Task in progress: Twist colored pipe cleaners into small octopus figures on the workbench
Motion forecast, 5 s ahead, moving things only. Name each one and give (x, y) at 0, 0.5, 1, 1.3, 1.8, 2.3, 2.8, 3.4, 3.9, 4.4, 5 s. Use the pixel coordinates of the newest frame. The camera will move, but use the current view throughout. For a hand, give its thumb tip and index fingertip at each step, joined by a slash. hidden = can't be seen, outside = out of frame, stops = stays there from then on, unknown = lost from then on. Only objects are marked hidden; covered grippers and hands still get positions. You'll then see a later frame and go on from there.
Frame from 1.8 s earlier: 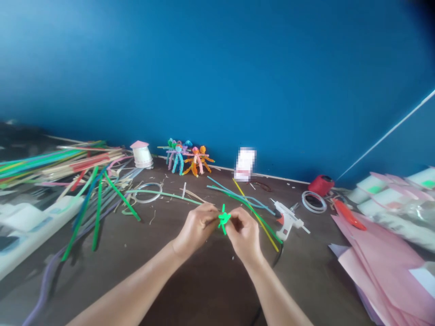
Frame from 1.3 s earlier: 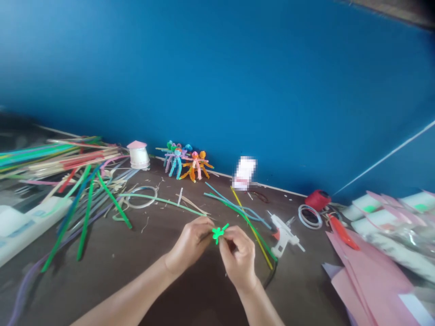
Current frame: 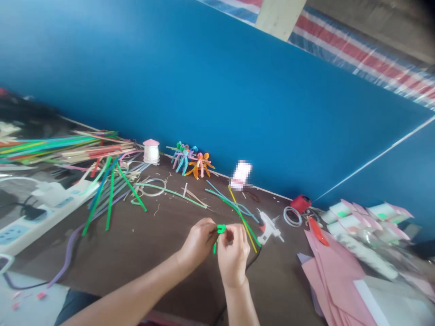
green looped pipe cleaner figure: (220, 233) (217, 234) (216, 236) (215, 238) (216, 229) (211, 229) (211, 226) (211, 228) (212, 227) (215, 230) (215, 243)
left hand: (219, 230)/(218, 239) (215, 231)/(215, 240) (217, 231)/(214, 239) (217, 233)/(215, 241) (213, 232)/(208, 242) (215, 226)/(212, 233) (215, 227)/(213, 232) (215, 228)/(213, 235) (215, 231)/(212, 239) (217, 237)/(213, 242) (220, 242)/(218, 249)
right hand: (228, 232)/(224, 227) (226, 230)/(219, 224) (227, 233)/(227, 224) (220, 233)/(219, 230) (218, 233)/(214, 234) (216, 240)/(214, 238) (216, 240)/(214, 245) (216, 244)/(215, 244) (216, 244)/(213, 251) stops

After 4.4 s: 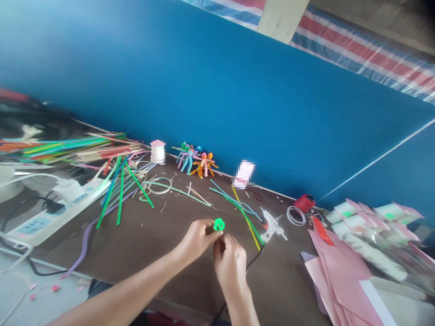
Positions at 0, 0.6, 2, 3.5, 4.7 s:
green looped pipe cleaner figure: (219, 226) (219, 238) (211, 243) (213, 224) (206, 220)
left hand: (221, 232)/(217, 238) (224, 236)/(222, 243) (212, 238)/(215, 245) (214, 219)/(215, 222) (207, 215)/(206, 213)
right hand: (221, 241)/(217, 247) (221, 241)/(216, 248) (210, 240)/(208, 246) (214, 232)/(208, 239) (204, 241)/(199, 263)

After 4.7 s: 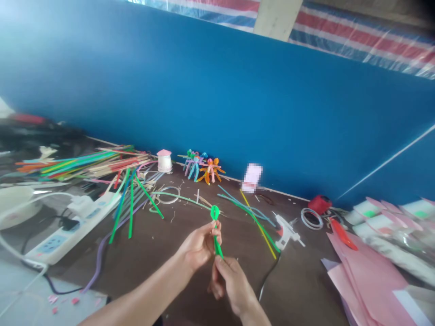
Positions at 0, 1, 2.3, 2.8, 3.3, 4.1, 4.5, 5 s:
green looped pipe cleaner figure: (216, 230) (189, 238) (217, 236) (217, 236) (218, 234) (217, 232) (214, 229) (212, 225)
long green pipe cleaner: (252, 215) (249, 212) (230, 234) (229, 239) stops
left hand: (217, 225)/(216, 223) (193, 229)/(192, 229) (222, 234)/(219, 239) (222, 233)/(217, 239) (222, 232)/(218, 238) (220, 230)/(216, 235) (216, 228)/(212, 232) (213, 223)/(210, 229)
right hand: (217, 254)/(213, 277) (253, 220)/(252, 219) (226, 231)/(223, 231) (224, 234)/(224, 234) (227, 234)/(228, 235) (230, 236)/(226, 233) stops

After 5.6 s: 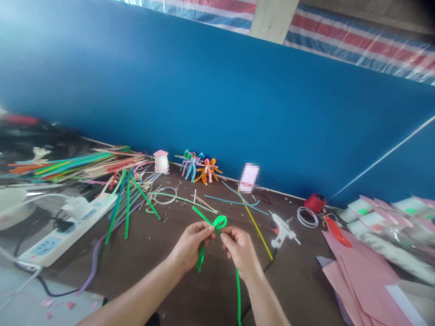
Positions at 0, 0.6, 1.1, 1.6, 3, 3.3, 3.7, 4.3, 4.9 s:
green looped pipe cleaner figure: (214, 229) (213, 229) (218, 232) (221, 231) (220, 228) (220, 233) (231, 257) (219, 232) (222, 232)
long green pipe cleaner: (232, 254) (233, 255) (238, 263) (238, 264) (228, 236) (223, 232) (228, 243) (226, 238) (228, 239)
left hand: (215, 227)/(211, 233) (216, 226)/(211, 231) (219, 231)/(218, 235) (222, 232)/(220, 236) (223, 226)/(218, 233) (221, 233)/(219, 238) (227, 256)/(226, 261) (221, 230)/(216, 236) (223, 235)/(220, 237)
right hand: (221, 233)/(218, 236) (222, 234)/(220, 238) (221, 233)/(220, 239) (223, 231)/(225, 242) (229, 236)/(224, 240) (234, 238)/(227, 241) (235, 244)/(231, 246) (221, 236)/(225, 242) (227, 235)/(224, 237)

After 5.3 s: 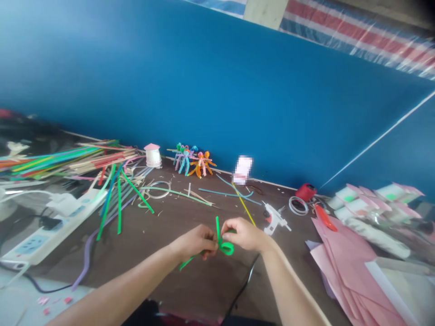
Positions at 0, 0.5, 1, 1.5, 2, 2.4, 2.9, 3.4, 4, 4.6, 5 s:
green looped pipe cleaner figure: (222, 245) (216, 227) (216, 226) (216, 235) (217, 235) (216, 227) (215, 229) (216, 232) stops
long green pipe cleaner: (220, 236) (237, 244) (241, 243) (241, 242) (244, 244) (236, 242) (238, 244) (244, 243) (234, 242) (238, 252) (231, 243)
left hand: (217, 246)/(215, 251) (216, 228)/(212, 230) (217, 226)/(212, 230) (219, 235)/(217, 238) (217, 234)/(214, 239) (218, 227)/(214, 230) (219, 229)/(215, 232) (216, 232)/(214, 238) (218, 234)/(215, 240) (217, 230)/(214, 233) (219, 234)/(217, 234)

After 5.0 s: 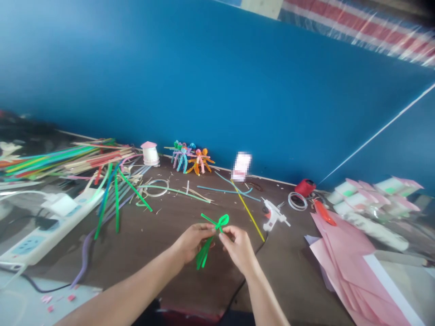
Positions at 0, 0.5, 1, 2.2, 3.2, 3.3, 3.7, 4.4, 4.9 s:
long green pipe cleaner: (230, 239) (229, 240) (238, 267) (233, 271) (221, 271) (221, 275) (223, 269) (218, 270) (220, 267)
right hand: (222, 234)/(220, 238) (217, 239)/(219, 242) (222, 240)/(219, 241) (219, 243)/(218, 237) (215, 232)/(216, 237) (213, 235)/(214, 239) (217, 243)/(211, 238) (218, 243)/(209, 249) (228, 237)/(220, 231)

